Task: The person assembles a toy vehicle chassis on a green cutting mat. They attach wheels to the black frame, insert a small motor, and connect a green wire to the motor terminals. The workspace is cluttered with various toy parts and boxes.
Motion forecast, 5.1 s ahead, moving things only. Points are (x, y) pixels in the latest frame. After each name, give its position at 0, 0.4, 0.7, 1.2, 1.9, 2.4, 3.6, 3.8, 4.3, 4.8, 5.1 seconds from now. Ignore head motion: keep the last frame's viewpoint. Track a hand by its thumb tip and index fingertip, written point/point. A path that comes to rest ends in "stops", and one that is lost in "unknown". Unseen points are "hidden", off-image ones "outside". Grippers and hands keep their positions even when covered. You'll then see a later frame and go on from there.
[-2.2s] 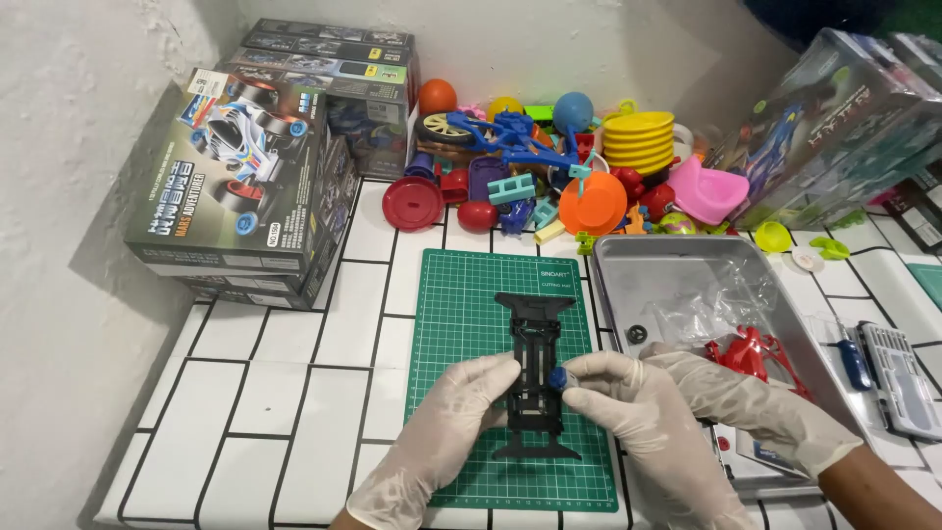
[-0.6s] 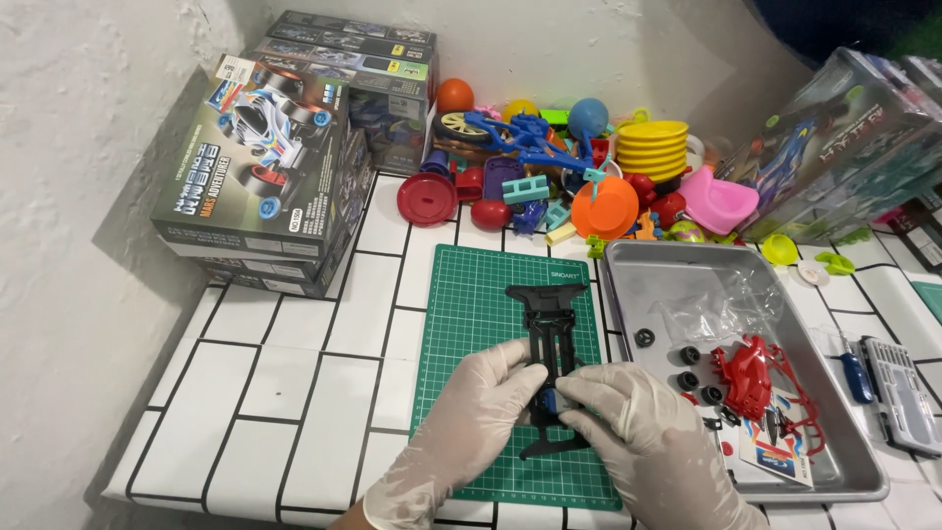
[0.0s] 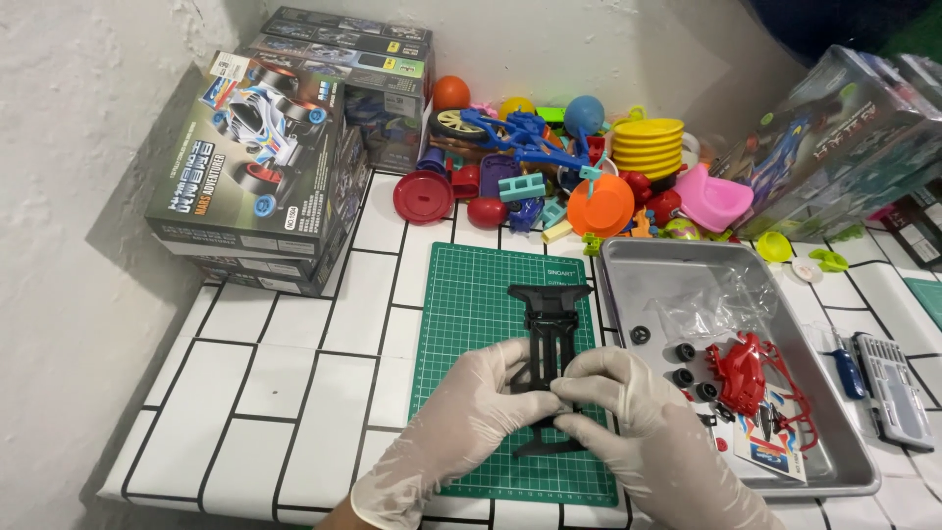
black toy car chassis: (551, 370) (552, 375) (548, 375) (552, 377) (544, 371) (544, 379) (556, 391) (559, 396) (556, 394) stops
small silver and blue motor: (557, 407) (561, 414) (557, 413) (556, 411) (547, 401) (551, 406) (554, 437) (555, 438) (550, 437) (544, 440) (542, 443)
left hand: (566, 404)/(578, 363) (566, 414)/(575, 365) (556, 426)/(570, 359) (556, 424)/(574, 372) (548, 413)/(559, 357) (534, 382)/(564, 360) (551, 452)/(570, 379) (553, 452)/(567, 376) (545, 450)/(556, 373) (543, 458)/(557, 373) (542, 459)/(559, 379)
right hand: (560, 420)/(556, 393) (569, 426)/(557, 368) (563, 426)/(562, 371) (563, 423)/(560, 375) (546, 409)/(543, 374) (609, 399)/(604, 326) (554, 463)/(571, 408) (558, 464)/(572, 416) (581, 437)/(571, 407) (564, 416)/(560, 402) (562, 416)/(564, 407)

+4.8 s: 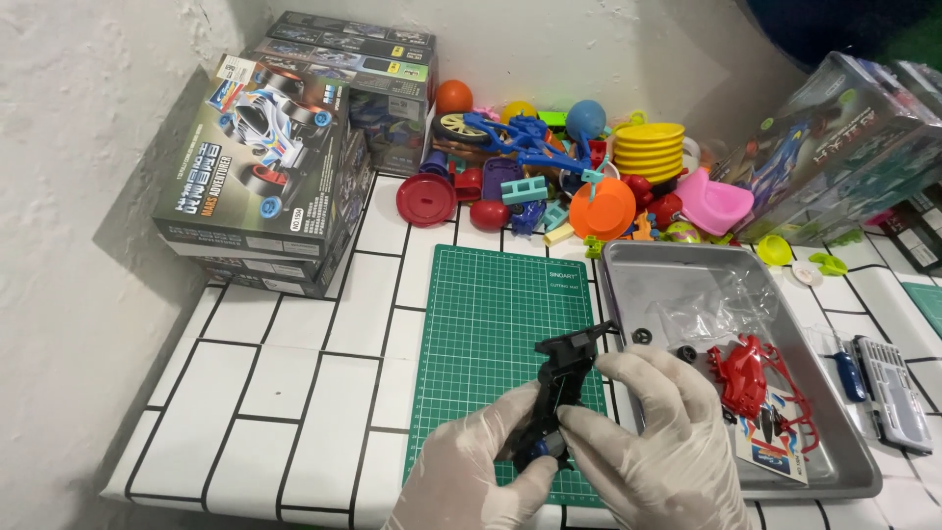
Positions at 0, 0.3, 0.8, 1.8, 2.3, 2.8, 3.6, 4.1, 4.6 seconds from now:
black toy car chassis: (553, 400) (557, 404) (554, 398) (540, 378) (548, 386) (550, 385) (546, 340) (541, 326) (541, 333)
small silver and blue motor: (549, 445) (547, 448) (544, 442) (536, 421) (542, 428) (548, 425) (547, 365) (542, 349) (537, 356)
left hand: (548, 463)/(562, 378) (547, 464)/(564, 384) (543, 458)/(549, 386) (538, 433)/(533, 363) (540, 441)/(549, 372) (547, 433)/(549, 373) (554, 359)/(542, 324) (546, 341)/(543, 312) (535, 329)/(521, 311)
right hand: (569, 421)/(565, 407) (567, 421)/(568, 412) (567, 429)/(565, 414) (582, 435)/(557, 399) (594, 433)/(567, 403) (582, 468)/(603, 396) (743, 409)/(749, 453) (765, 402)/(746, 372) (762, 414)/(750, 386)

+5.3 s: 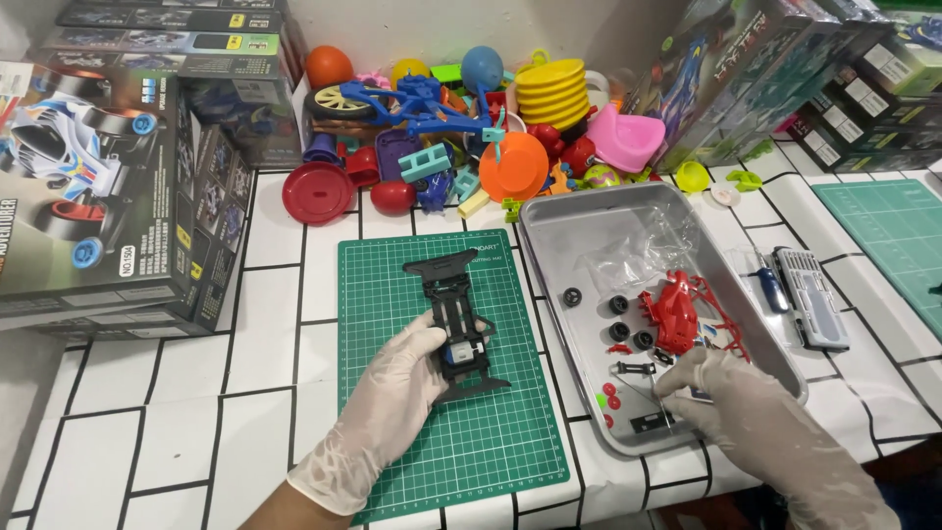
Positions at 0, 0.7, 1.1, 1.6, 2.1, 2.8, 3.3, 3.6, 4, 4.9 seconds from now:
black toy car chassis: (456, 324) (463, 336) (469, 352) (488, 425) (482, 436) (479, 442) (474, 433) (471, 432) (473, 433) (501, 468)
small silver and blue motor: (462, 352) (469, 363) (472, 380) (495, 462) (494, 468) (491, 476) (482, 471) (477, 468) (481, 470) (510, 517)
small black plastic cover strip: (649, 421) (628, 406) (663, 383) (627, 386) (548, 446) (528, 434) (521, 456) (528, 477) (531, 483) (487, 435)
left hand: (445, 329)/(470, 305) (454, 337)/(479, 318) (464, 365)/(485, 323) (497, 458)/(503, 383) (485, 445)/(489, 388) (490, 446)/(502, 396) (505, 454)/(505, 410) (509, 459)/(500, 405) (504, 460)/(507, 419) (513, 516)/(510, 401)
right hand: (671, 402)/(660, 399) (643, 414)/(649, 418) (668, 381)/(661, 381) (627, 408)/(623, 382) (549, 459)/(529, 421) (550, 432)/(519, 412) (542, 462)/(522, 437) (538, 456)/(524, 461) (531, 476)/(519, 454) (519, 440)/(502, 408)

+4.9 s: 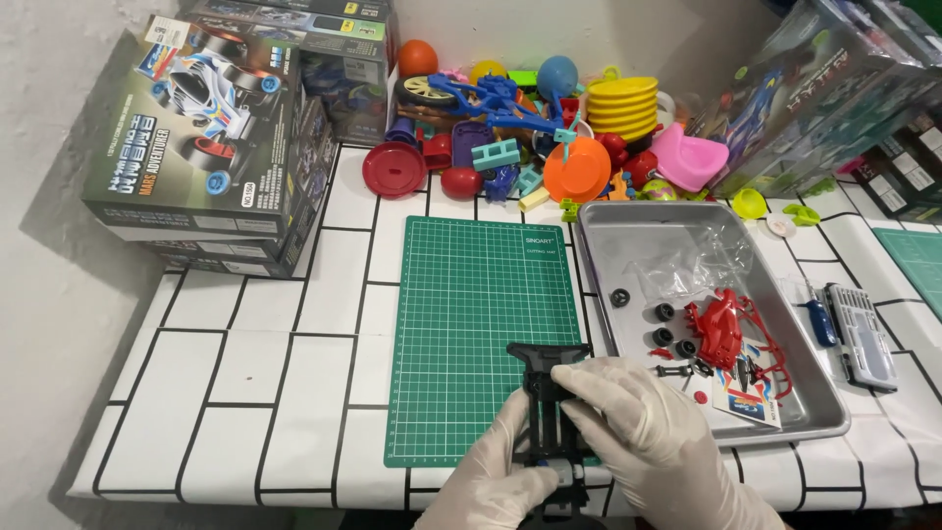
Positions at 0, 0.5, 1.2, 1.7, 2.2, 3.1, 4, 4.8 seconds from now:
small silver and blue motor: (556, 473) (548, 473) (550, 474) (552, 479) (544, 492) (543, 489) (541, 477) (537, 488)
left hand: (562, 469)/(563, 373) (551, 471)/(554, 366) (554, 475)/(554, 366) (556, 481)/(559, 365) (528, 396)/(562, 389) (523, 395)/(560, 382) (511, 377)/(534, 354) (515, 387)/(550, 389)

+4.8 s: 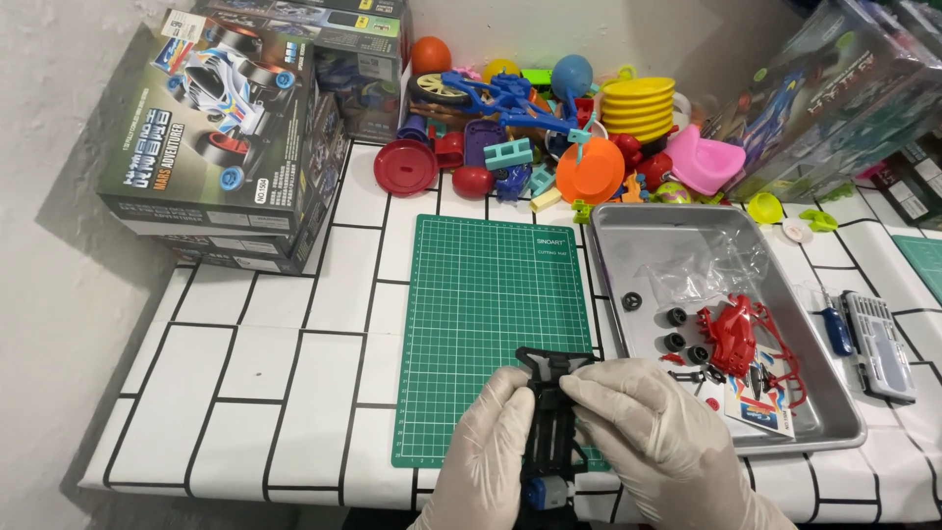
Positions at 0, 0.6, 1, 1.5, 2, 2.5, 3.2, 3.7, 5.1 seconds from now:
black toy car chassis: (551, 434) (551, 434) (549, 429) (552, 432) (552, 433) (553, 433) (552, 436) (550, 446) (563, 470)
small black plastic cover strip: (551, 396) (550, 394) (551, 381) (551, 384) (549, 383) (548, 383) (550, 386) (551, 399) (560, 458)
left hand: (529, 390)/(564, 393) (529, 388)/(559, 394) (522, 373)/(558, 396) (524, 374)/(570, 392) (527, 376)/(562, 396) (533, 373)/(554, 401) (533, 379)/(570, 397) (538, 391)/(578, 397) (559, 465)/(585, 414)
right hand: (585, 414)/(568, 382) (579, 410)/(565, 379) (580, 401)/(569, 371) (583, 402)/(566, 381) (581, 403)/(565, 381) (587, 398)/(561, 389) (583, 414)/(568, 394) (585, 426)/(569, 399) (590, 471)/(594, 451)

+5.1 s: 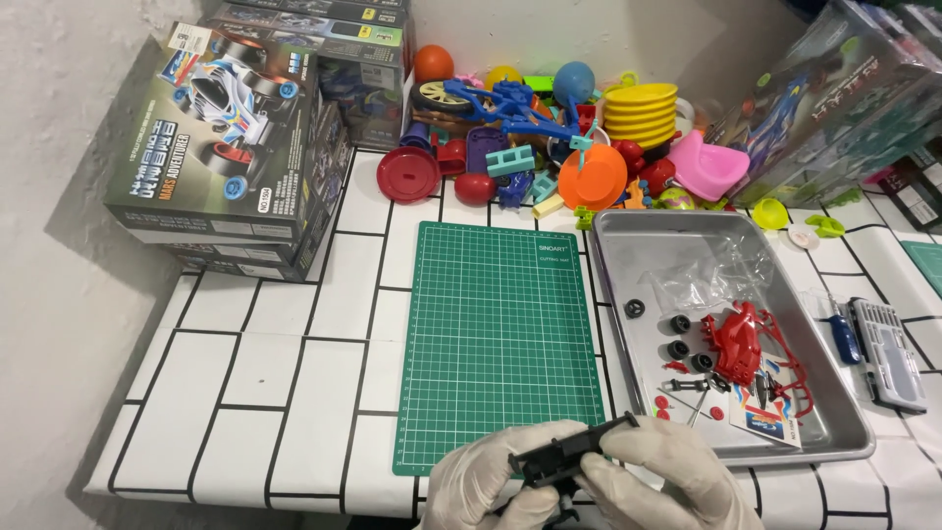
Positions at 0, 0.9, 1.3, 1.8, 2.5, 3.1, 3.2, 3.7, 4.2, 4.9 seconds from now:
black toy car chassis: (559, 483) (551, 501) (552, 495) (557, 489) (558, 471) (558, 484) (555, 478) (547, 458) (544, 465) (552, 473)
small black plastic cover strip: (556, 471) (549, 486) (551, 480) (555, 465) (558, 443) (561, 454) (557, 446) (550, 411) (550, 439) (551, 455)
left hand: (553, 480)/(581, 427) (530, 484)/(566, 461) (523, 482)/(565, 449) (536, 473)/(559, 437) (539, 457)/(558, 405) (540, 463)/(565, 418) (537, 456)/(557, 407) (527, 426)/(548, 408) (528, 443)/(548, 405) (549, 450)/(565, 423)
right hand: (588, 483)/(592, 464) (571, 494)/(564, 445) (577, 494)/(570, 446) (586, 479)/(576, 440) (573, 455)/(565, 419) (573, 466)/(569, 442) (566, 458)/(563, 438) (576, 433)/(580, 412) (569, 463)/(564, 419) (585, 473)/(578, 430)

